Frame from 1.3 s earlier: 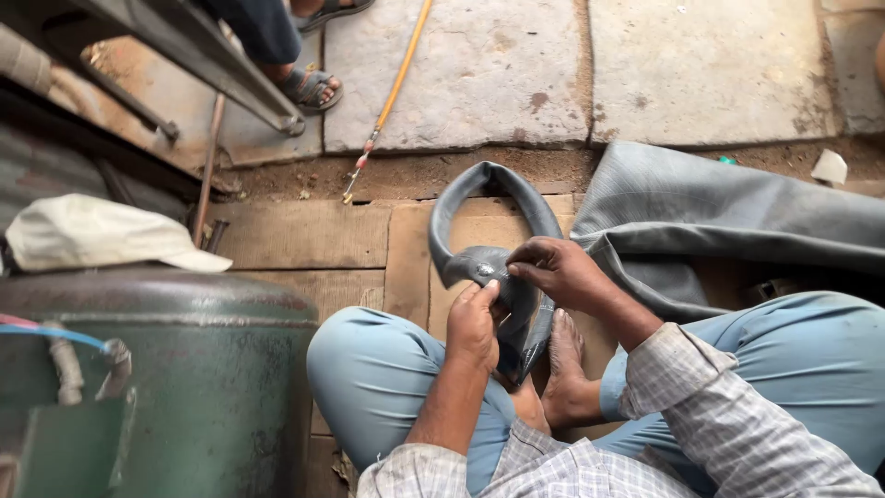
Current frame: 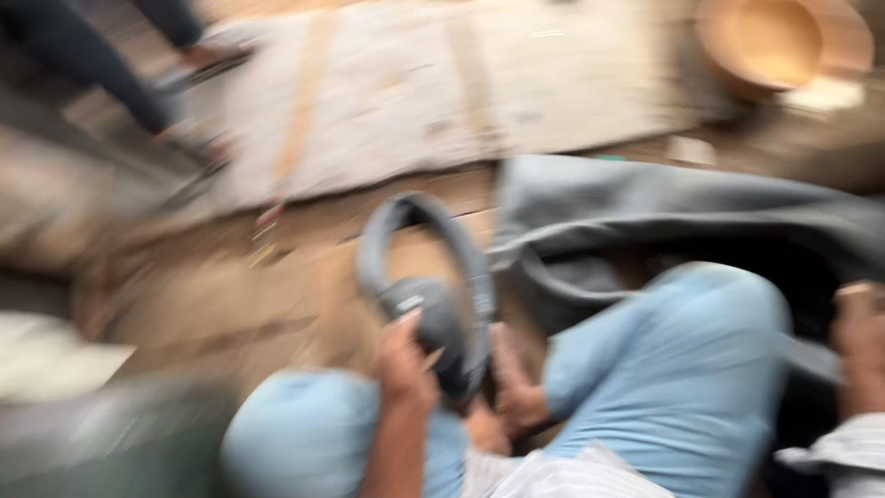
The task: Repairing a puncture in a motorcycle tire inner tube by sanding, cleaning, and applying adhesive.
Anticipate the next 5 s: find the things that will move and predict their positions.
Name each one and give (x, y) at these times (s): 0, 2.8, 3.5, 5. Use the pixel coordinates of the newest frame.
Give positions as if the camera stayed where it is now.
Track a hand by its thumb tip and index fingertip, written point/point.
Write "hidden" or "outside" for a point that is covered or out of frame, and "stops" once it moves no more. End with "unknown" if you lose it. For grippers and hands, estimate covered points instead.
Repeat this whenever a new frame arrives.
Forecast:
gray rubber inner tube: (429, 307) (386, 304) (354, 310) (344, 293)
left hand: (408, 317)/(415, 310) (354, 307)/(364, 302) (328, 325)/(344, 314) (333, 306)/(348, 305)

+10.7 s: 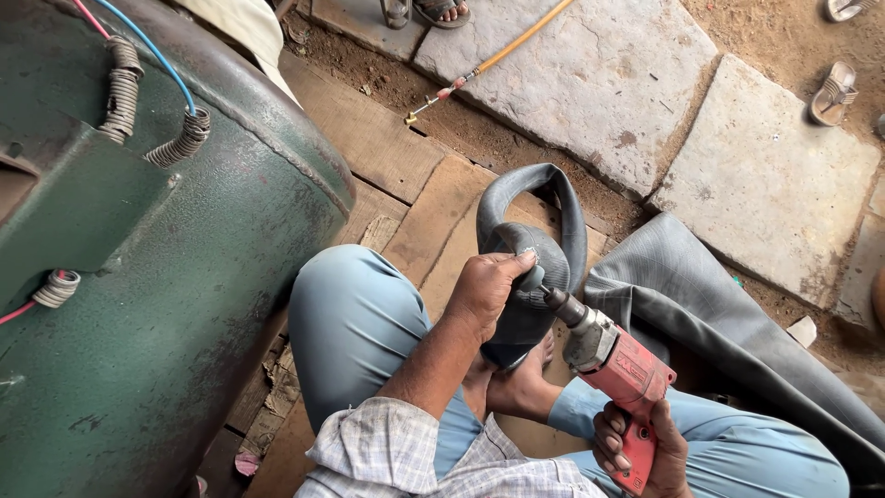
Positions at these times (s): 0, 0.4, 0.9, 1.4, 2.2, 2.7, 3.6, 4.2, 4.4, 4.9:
gray rubber inner tube: (542, 249) (546, 250) (547, 249) (548, 250) (547, 256) (550, 255) (557, 267) (570, 272) stops
red electric drill with grinding bit: (625, 368) (626, 368) (625, 371) (625, 371) (626, 383) (629, 386) (635, 384) (650, 393) (642, 395) (645, 399)
left hand: (530, 254)/(535, 269) (533, 255)/(540, 269) (535, 256)/(540, 271) (535, 255)/(540, 270) (533, 252)/(541, 266) (535, 251)/(543, 267) (528, 259)/(536, 272) (539, 269)/(553, 275) stops
right hand: (667, 399)/(618, 424) (669, 401)/(620, 425) (668, 404)/(621, 430) (668, 404)/(620, 428) (664, 412)/(619, 438) (668, 415)/(623, 440) (682, 422)/(634, 442) (693, 430)/(643, 452) (688, 430)/(640, 452) (686, 435)/(638, 454)

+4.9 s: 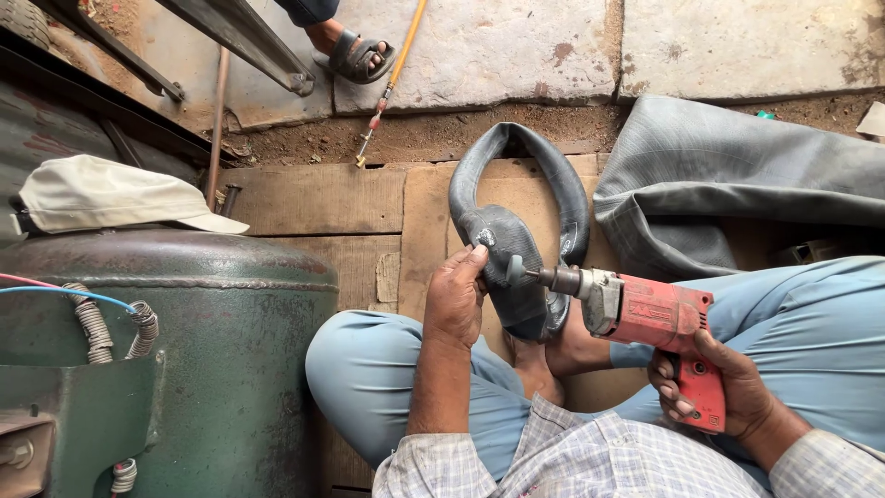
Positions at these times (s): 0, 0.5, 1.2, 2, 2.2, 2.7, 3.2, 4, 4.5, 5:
gray rubber inner tube: (509, 238) (513, 236) (513, 233) (513, 238) (510, 234) (524, 235) (524, 232) stops
red electric drill with grinding bit: (650, 313) (634, 306) (634, 304) (629, 308) (628, 304) (645, 307) (659, 301) (651, 308) (647, 303) (658, 309)
right hand: (704, 329)/(667, 369) (687, 324)/(647, 355) (688, 323)/(654, 361) (683, 326)/(650, 364) (683, 326)/(646, 348) (698, 325)/(664, 364) (713, 319)/(676, 359) (706, 322)/(670, 367) (704, 319)/(669, 365) (712, 323)/(675, 368)

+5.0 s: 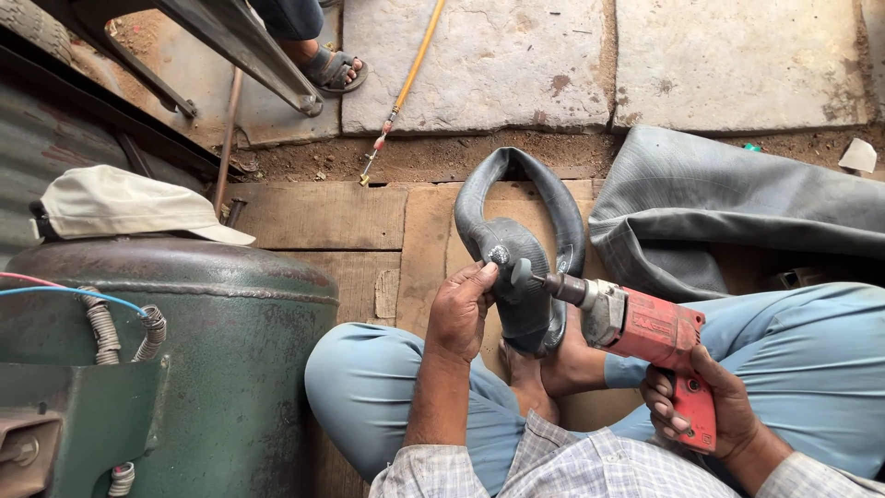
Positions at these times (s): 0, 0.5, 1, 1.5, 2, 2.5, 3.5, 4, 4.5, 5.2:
left hand: (487, 265)/(507, 263) (486, 265)/(503, 264) (486, 265)/(506, 266) (494, 262)/(508, 266) (493, 259)/(510, 264) (502, 255)/(518, 262) stops

